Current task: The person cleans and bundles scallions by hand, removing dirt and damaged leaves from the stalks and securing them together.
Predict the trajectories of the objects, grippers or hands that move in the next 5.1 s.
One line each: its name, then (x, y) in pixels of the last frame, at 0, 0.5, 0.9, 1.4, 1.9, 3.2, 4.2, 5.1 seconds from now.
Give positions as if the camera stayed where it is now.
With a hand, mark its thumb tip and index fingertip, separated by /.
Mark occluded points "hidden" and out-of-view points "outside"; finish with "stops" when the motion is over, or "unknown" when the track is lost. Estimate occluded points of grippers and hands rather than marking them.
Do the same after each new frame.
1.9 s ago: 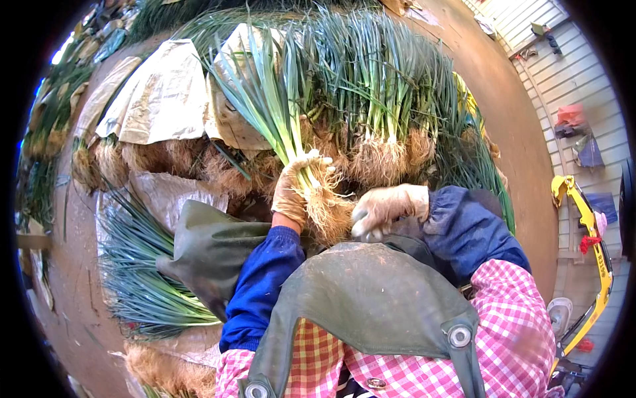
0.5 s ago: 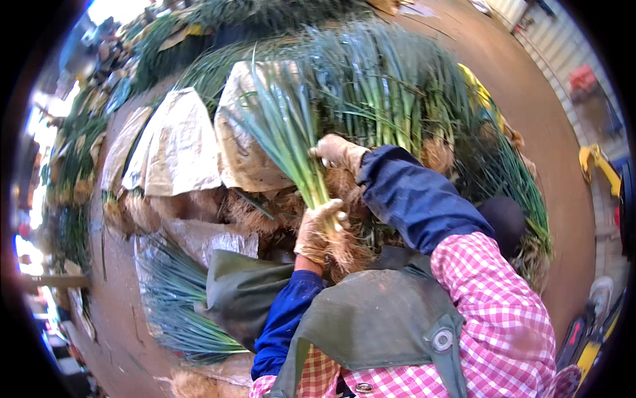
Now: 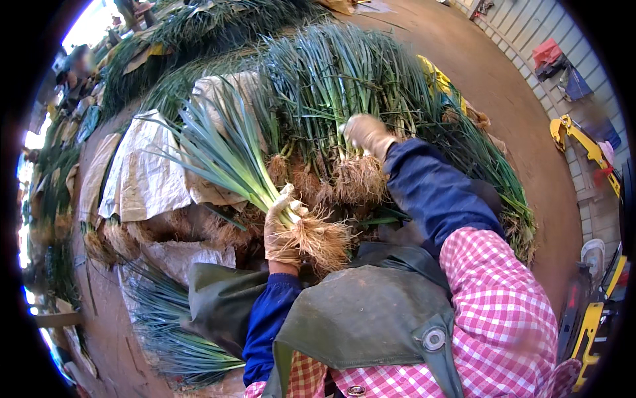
bunch of scallions: (253, 179) (251, 166) (260, 166) (268, 167) (270, 164) (266, 152) (269, 172) (272, 162)
left hand: (284, 198)/(289, 187) (289, 198)/(288, 189) (299, 203)/(304, 197) (306, 201)/(314, 194) (305, 199)/(315, 190) (313, 197)/(311, 195) (312, 197)/(317, 192) (312, 197)/(318, 189)
right hand: (342, 129)/(350, 135) (337, 118)/(336, 120) (295, 180)/(303, 180) (314, 171)/(310, 176) (302, 168)/(304, 176) (291, 150)/(293, 159) (358, 211)/(367, 227) (340, 131)/(353, 132)

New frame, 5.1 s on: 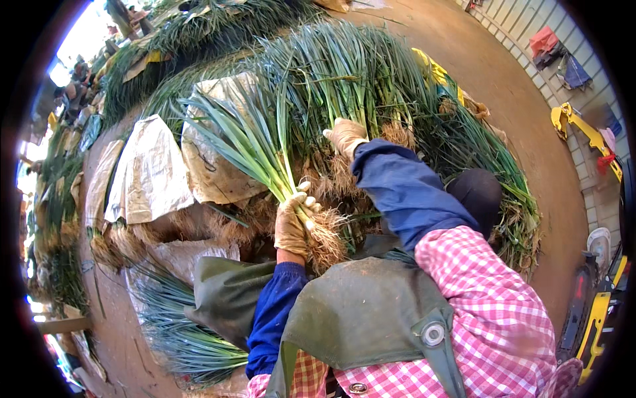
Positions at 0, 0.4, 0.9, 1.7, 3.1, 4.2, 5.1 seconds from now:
bunch of scallions: (263, 164) (267, 171) (269, 168) (276, 166) (250, 168) (280, 168) (276, 167)
left hand: (304, 194)/(310, 186) (305, 198)/(307, 192) (308, 198)/(308, 190) (297, 195)/(301, 192) (273, 190)/(281, 171) (318, 196)/(320, 192) (315, 198)/(319, 190)
right hand: (329, 129)/(342, 130) (295, 167)/(298, 174) (304, 142)/(313, 140) (333, 181)/(332, 178) (357, 152)/(366, 149) (320, 167)/(321, 173) (328, 139)/(314, 147)

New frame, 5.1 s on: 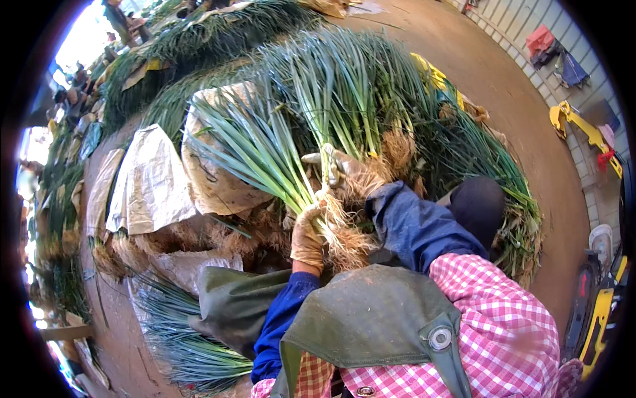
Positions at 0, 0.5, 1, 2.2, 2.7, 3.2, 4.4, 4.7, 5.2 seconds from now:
left hand: (319, 209)/(323, 200) (322, 211)/(330, 199) (303, 207)/(314, 197) (310, 205)/(317, 199) (303, 201)/(309, 192) (310, 203)/(317, 190) (326, 206)/(333, 202) (320, 209)/(326, 204) (319, 210)/(326, 207)
right hand: (332, 148)/(317, 156) (311, 165)/(310, 173) (343, 160)/(335, 165) (322, 189)/(318, 193) (346, 184)/(347, 198) (504, 158)/(509, 155) (316, 160)/(319, 156) (387, 135)/(371, 136) (445, 69)/(426, 61)

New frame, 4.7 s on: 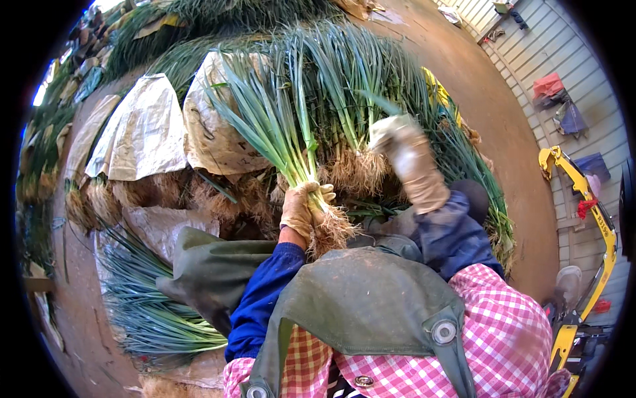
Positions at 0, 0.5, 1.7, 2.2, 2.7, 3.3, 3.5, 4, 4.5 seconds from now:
bunch of scallions: (283, 147) (284, 150) (275, 149) (273, 155) (275, 157) (276, 161) (267, 162) (283, 156) (282, 152)
left hand: (312, 185)/(318, 182) (310, 186)/(317, 185) (300, 182)/(309, 176) (297, 195)/(301, 185) (296, 194)/(307, 188) (283, 199)/(300, 197) (286, 199)/(298, 198) (294, 185)/(302, 185) (305, 196)/(306, 189)
right hand: (397, 121)/(381, 121) (457, 79)/(441, 71) (298, 156)/(299, 163) (288, 156)/(288, 159) (295, 168)/(296, 169) (289, 174)/(285, 184) (297, 166)/(291, 169) (299, 179)/(306, 187) (318, 245)/(321, 233)

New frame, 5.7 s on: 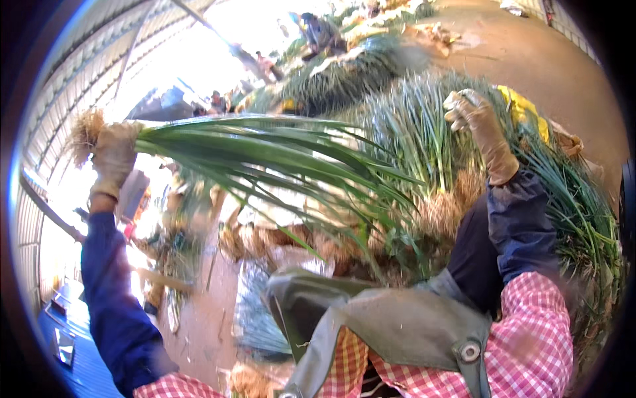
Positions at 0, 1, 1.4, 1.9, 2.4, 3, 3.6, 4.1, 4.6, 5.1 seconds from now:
bunch of scallions: (234, 149) (209, 138) (273, 201) (356, 188) (362, 180) (319, 206) (323, 223) (338, 208) (291, 218) (229, 294)
left hand: (133, 136)/(138, 130) (103, 152)/(105, 146) (197, 138)/(202, 137) (214, 133)/(208, 117) (238, 156)/(237, 134) (271, 123)/(268, 119) (262, 137)/(258, 138) (268, 181)/(282, 159) (198, 216)/(193, 215) (245, 315)/(247, 313)
right hand: (454, 92)/(450, 90) (432, 86)/(427, 92) (251, 170)/(233, 140) (311, 162)/(310, 167) (329, 141)/(327, 148) (279, 203)/(282, 195) (294, 222)/(298, 215) (302, 196)/(303, 200) (279, 196)/(277, 200) (394, 157)/(390, 163)

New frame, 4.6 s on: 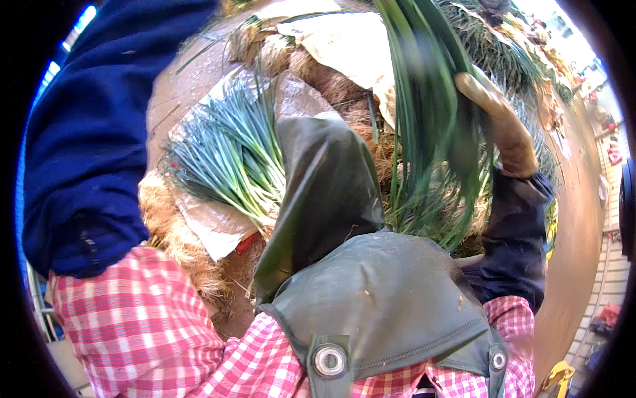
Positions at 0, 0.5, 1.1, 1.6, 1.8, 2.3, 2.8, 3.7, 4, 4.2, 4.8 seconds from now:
bunch of scallions: (427, 90) (214, 86) (240, 142) hidden hidden hidden hidden hidden hidden hidden hidden
white sack with colored label: (353, 44) (353, 44) (353, 44) (353, 44) (356, 35) (333, 2) (319, 12) (333, 38) stops
dirty off-white woven sack: (353, 50) (353, 50) (353, 50) (353, 50) (353, 50) (353, 50) (427, 50) (491, 121) (494, 128) (488, 124) (480, 92)
off-white sack with black lettering: hidden hidden hidden hidden hidden hidden hidden (418, 81) (405, 46) (395, 32) (433, 70)
left hand: outside (213, 123)/(217, 122) (228, 163)/(222, 156) (337, 92)/(344, 66) (352, 75)/(350, 72) (316, 13)/(315, 13) (293, 33)/(290, 26) (403, 125)/(413, 115) (375, 48)/(375, 49) (361, 28)/(365, 31) (443, 100)/(444, 102)
right hand: (475, 76)/(452, 67) (508, 152)/(495, 147) (468, 187)/(478, 190) (476, 180)/(474, 180) (496, 182)/(502, 180) (429, 93)/(421, 94) (398, 101)/(404, 91) (503, 179)/(502, 176) (508, 176)/(504, 173) (506, 171)/(499, 170) (457, 120)/(440, 115)

